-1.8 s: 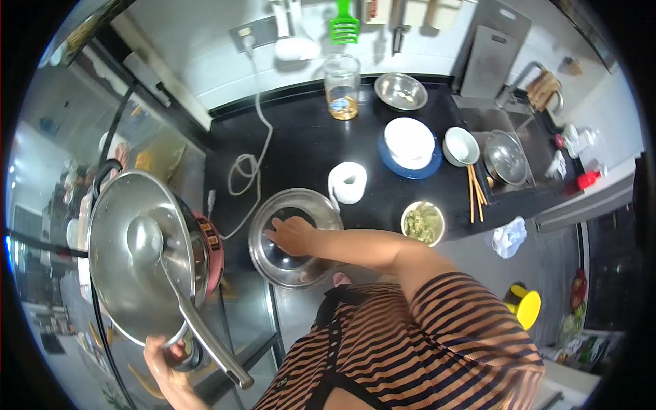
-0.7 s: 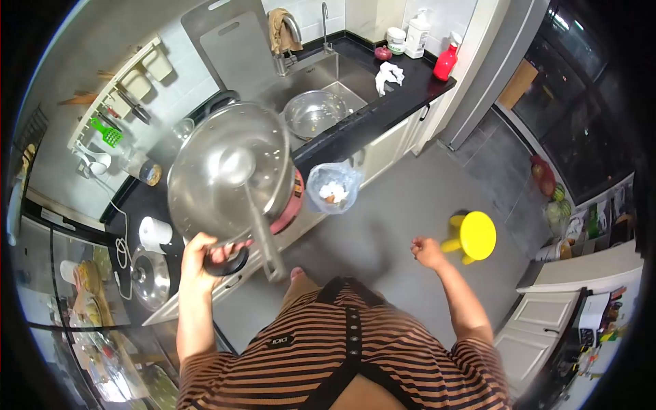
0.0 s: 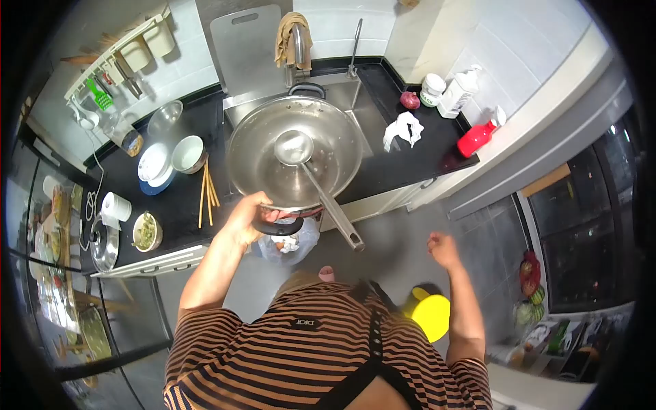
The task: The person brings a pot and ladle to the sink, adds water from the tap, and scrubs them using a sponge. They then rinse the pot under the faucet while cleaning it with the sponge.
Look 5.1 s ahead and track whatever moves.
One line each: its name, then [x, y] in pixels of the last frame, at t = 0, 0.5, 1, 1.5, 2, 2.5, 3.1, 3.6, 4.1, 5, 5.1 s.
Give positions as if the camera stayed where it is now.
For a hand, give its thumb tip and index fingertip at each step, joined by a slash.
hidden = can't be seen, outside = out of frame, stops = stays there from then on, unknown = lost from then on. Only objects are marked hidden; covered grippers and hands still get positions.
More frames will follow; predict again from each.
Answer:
large steel pot with black handles: [295, 154] [314, 128] [309, 124] [307, 124] [306, 122] [306, 119] [306, 118] [306, 119] [308, 126] stops
long steel ladle: [316, 184] [331, 159] [325, 151] [325, 150] [327, 145] [324, 140] [320, 133] [320, 133] [319, 140] stops
crumpled white cloth: [403, 129] [405, 124] [424, 128] [440, 130] stops
left hand: [269, 197]/[277, 196] [289, 165]/[297, 166] [283, 158]/[286, 165] [275, 154]/[266, 164] [275, 151]/[266, 158] [270, 145]/[264, 152] [271, 145]/[266, 153] [271, 144]/[265, 151] [274, 156]/[268, 161] [274, 149]/[266, 153] [275, 149]/[266, 153]
right hand: [429, 241]/[430, 238] [408, 142]/[407, 133] [424, 137]/[425, 132] [336, 79]/[339, 81] [301, 66]/[305, 68] [303, 70]/[306, 79] [303, 73]/[306, 79] [303, 72]/[305, 80] [303, 72]/[305, 80] [299, 68]/[301, 70] [299, 68]/[303, 70]

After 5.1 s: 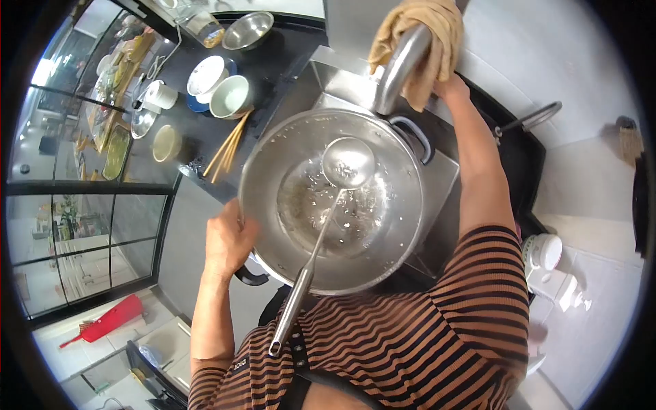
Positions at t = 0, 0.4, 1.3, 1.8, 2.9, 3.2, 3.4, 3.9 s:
large steel pot with black handles: [332, 202] [331, 207] [302, 228] [297, 245] [286, 237] [285, 241] stops
long steel ladle: [322, 234] [317, 233] [287, 248] [285, 263] [270, 250] [271, 254] stops
round steel basin: hidden [400, 145] [390, 168] [392, 183] stops
left hand: [250, 219]/[245, 209] [247, 227]/[241, 228] [222, 244]/[215, 242] [223, 246]/[220, 235] [211, 232]/[214, 219] [209, 239]/[207, 217] [209, 246]/[203, 220] [205, 248]/[195, 220]
right hand: [437, 77]/[442, 81] [424, 159]/[425, 166] [422, 193]/[436, 190] [363, 263]/[364, 246] unknown

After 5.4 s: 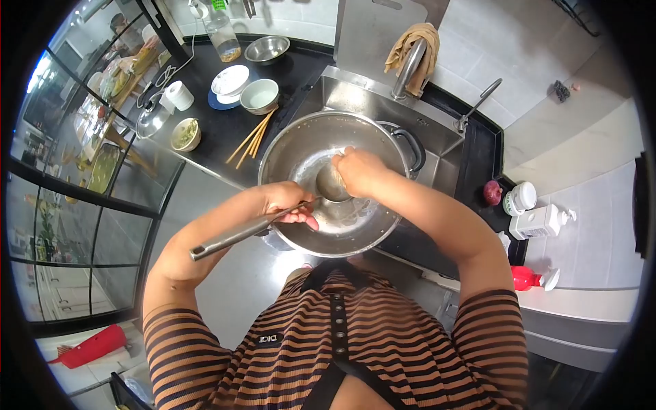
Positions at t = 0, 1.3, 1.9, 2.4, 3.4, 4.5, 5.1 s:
long steel ladle: [292, 209] [291, 217] [281, 216] [281, 216] [282, 215] [283, 204] [281, 207]
tan loofah sponge: [338, 172] [323, 172] [336, 178] [347, 183] [317, 154] [332, 164] [307, 163]
left hand: [312, 202]/[314, 212] [319, 196]/[321, 202] [312, 176]/[316, 185] [313, 174]/[319, 178] [318, 178]/[320, 189] [315, 177]/[318, 190] [316, 185]/[315, 196]
right hand: [353, 180]/[341, 161] [331, 184]/[330, 181] [367, 170]/[361, 159] [363, 188]/[360, 175] [334, 169]/[335, 156] [350, 170]/[349, 158] [324, 178]/[320, 162]

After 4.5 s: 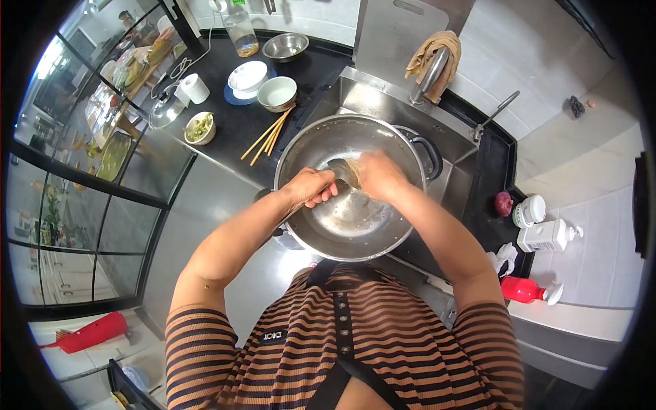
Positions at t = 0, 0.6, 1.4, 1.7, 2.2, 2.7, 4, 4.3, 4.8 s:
long steel ladle: [299, 205] [297, 208] [298, 200] [298, 198] [309, 203] [309, 203] [304, 196] [303, 195] [295, 223]
tan loofah sponge: [354, 170] [328, 169] [362, 179] [360, 213] [354, 165] [374, 193] [366, 162] [352, 166] [359, 169]
left hand: [332, 180]/[335, 192] [333, 188]/[332, 199] [326, 180]/[331, 188] [325, 176]/[329, 186] [335, 197]/[341, 205] [337, 190]/[339, 196] [340, 177]/[327, 195] [337, 167]/[333, 177] [321, 177]/[323, 162]
right hand: [368, 174]/[367, 162] [342, 182]/[338, 166] [372, 186]/[373, 174] [366, 204]/[365, 196] [368, 169]/[361, 155] [374, 185]/[373, 179] [371, 154]/[356, 152] [365, 157]/[360, 155] [363, 160]/[367, 153]

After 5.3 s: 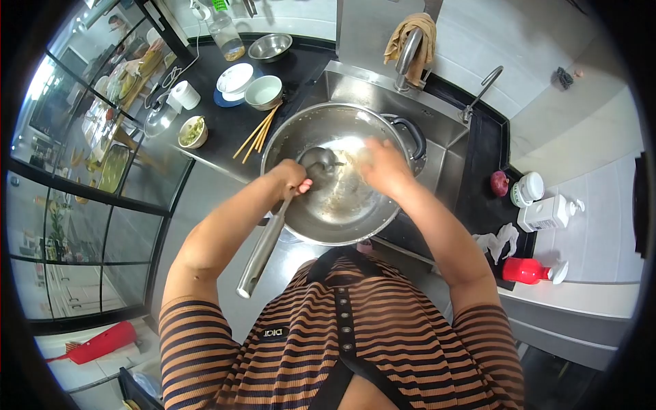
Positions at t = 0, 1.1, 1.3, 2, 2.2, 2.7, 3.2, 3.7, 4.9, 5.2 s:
long steel ladle: [286, 203] [296, 214] [296, 213] [278, 198] [294, 204] [304, 211] [299, 214] [282, 209] [290, 205] [275, 202]
tan loofah sponge: [359, 164] [333, 182] [330, 173] [351, 175] [358, 168] [329, 169] [327, 174] [349, 174] [318, 164] [345, 166]
left hand: [301, 174]/[309, 174] [325, 186]/[329, 188] [326, 183]/[327, 181] [295, 161]/[296, 156] [300, 171]/[304, 167] [335, 182]/[338, 184] [326, 183]/[327, 181] [309, 174]/[311, 166] [312, 166]/[314, 155] [297, 160]/[301, 150]
right hand: [368, 164]/[372, 146] [335, 173]/[338, 167] [327, 174]/[324, 169] [366, 174]/[365, 173] [373, 165]/[372, 161] [339, 173]/[339, 170] [330, 178]/[331, 169] [357, 176]/[359, 170] [321, 159]/[326, 157] [354, 170]/[357, 166]

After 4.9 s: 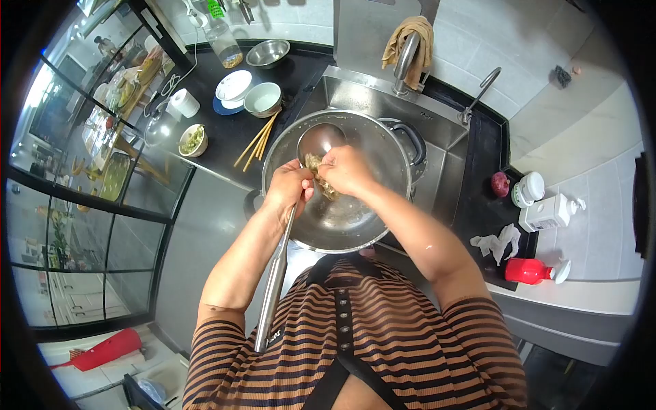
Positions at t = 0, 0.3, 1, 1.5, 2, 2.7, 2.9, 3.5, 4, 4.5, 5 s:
long steel ladle: [292, 214] [277, 211] [292, 217] [283, 217] [291, 205] [291, 204] [297, 209] [293, 198] [287, 210] [302, 226] [274, 206]
tan loofah sponge: [319, 172] [346, 173] [317, 152] [341, 141] [309, 163] [318, 171] [313, 178] [369, 160] [363, 154] [343, 160] [367, 152]
left hand: [313, 174]/[315, 164] [298, 169]/[301, 159] [315, 177]/[318, 177] [299, 166]/[309, 172] [333, 189]/[329, 205] [327, 193]/[321, 210] [335, 207]/[329, 216] [313, 180]/[311, 201] [296, 156]/[309, 158] [327, 174]/[317, 173] [295, 179]/[298, 182]
right hand: [322, 168]/[326, 165] [355, 177]/[358, 173] [332, 160]/[332, 144] [360, 145]/[356, 132] [326, 164]/[323, 154] [334, 174]/[327, 165] [330, 173]/[324, 167] [369, 149]/[357, 155] [371, 143]/[356, 143] [346, 142]/[339, 143] [372, 138]/[366, 141]

